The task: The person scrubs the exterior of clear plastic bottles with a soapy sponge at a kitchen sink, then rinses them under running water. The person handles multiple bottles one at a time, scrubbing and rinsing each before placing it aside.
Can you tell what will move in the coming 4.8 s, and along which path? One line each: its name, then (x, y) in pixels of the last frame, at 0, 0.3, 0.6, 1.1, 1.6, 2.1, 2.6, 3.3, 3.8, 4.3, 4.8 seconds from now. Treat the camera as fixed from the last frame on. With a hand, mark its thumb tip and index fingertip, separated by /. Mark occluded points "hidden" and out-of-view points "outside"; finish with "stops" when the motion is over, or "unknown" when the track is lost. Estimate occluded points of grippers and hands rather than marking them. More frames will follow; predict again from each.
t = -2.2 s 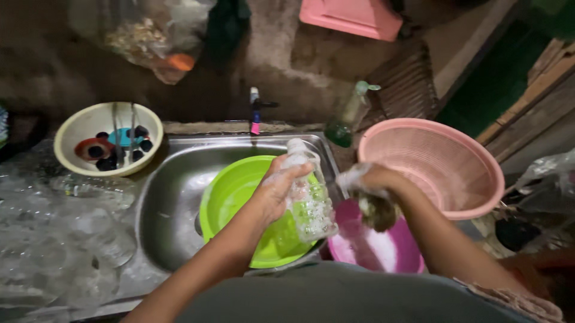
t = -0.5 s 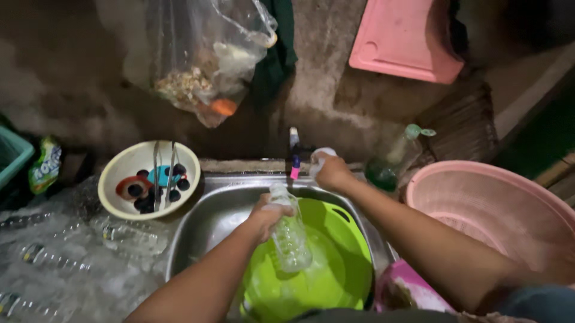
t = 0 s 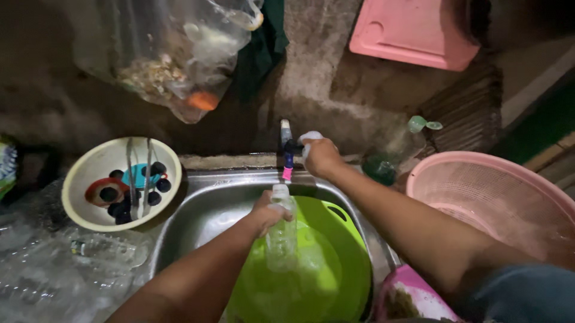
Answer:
clear plastic bottle: (281, 230) (284, 226) (282, 226) (271, 208) (239, 203) (238, 200) (246, 200) (295, 207) (304, 213) (304, 214) (277, 200)
left hand: (291, 218)/(287, 204) (292, 214)/(283, 192) (290, 214)/(282, 193) (256, 193)/(238, 205) (224, 193)/(207, 216) (220, 189)/(206, 214) (228, 187)/(228, 202) (274, 179)/(287, 190) (290, 191)/(286, 189) (288, 191)/(286, 188) (268, 183)/(276, 191)
right hand: (310, 158)/(302, 143) (309, 154)/(302, 145) (308, 157)/(302, 151) (291, 196)/(297, 191) (263, 191)/(262, 194) (261, 189)/(260, 193) (276, 181)/(273, 188) (295, 208)/(300, 198) (308, 216)/(306, 218) (307, 220)/(304, 222) (280, 188)/(273, 201)

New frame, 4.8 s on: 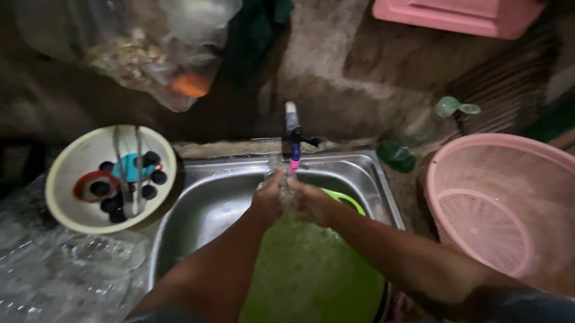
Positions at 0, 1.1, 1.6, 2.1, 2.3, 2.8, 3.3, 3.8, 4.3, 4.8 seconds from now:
clear plastic bottle: (287, 193) (286, 214) (285, 213) (281, 214) (279, 218) (279, 218) (279, 219) (277, 235) (270, 225) (277, 231)
left hand: (277, 173)/(287, 180) (293, 243)/(276, 225) (282, 235)/(278, 233) (276, 242)/(273, 226) (268, 224)/(269, 225) (268, 225)/(265, 226) (262, 221)/(269, 228) (258, 232)/(268, 237) (243, 225)/(265, 229) (252, 236)/(264, 237)
right hand: (291, 181)/(283, 193) (286, 177)/(286, 177) (282, 175)/(283, 175) (282, 173)/(284, 174) (281, 173)/(283, 173) (283, 172)/(284, 171) (284, 174)/(284, 172) (284, 191)/(288, 189) (277, 177)/(285, 170) (285, 184)/(286, 186)

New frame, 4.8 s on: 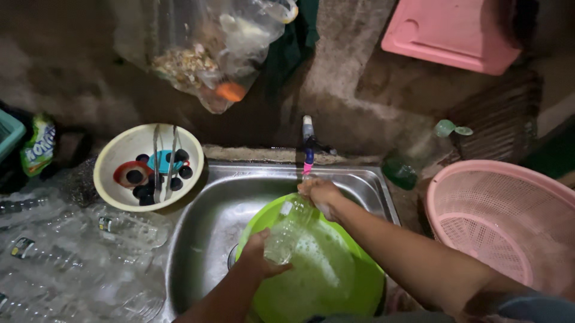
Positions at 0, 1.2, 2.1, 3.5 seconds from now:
clear plastic bottle: (289, 228) (297, 208) (292, 207) (320, 201)
black faucet handle: (321, 148) (322, 149) (323, 147) (336, 165)
left hand: (267, 229)/(277, 234) (278, 214)/(290, 212) (269, 210)/(285, 213) (317, 171)/(283, 149)
right hand: (300, 186)/(301, 188) (333, 151)/(328, 157) (333, 145)/(335, 150) (342, 214)/(325, 206)

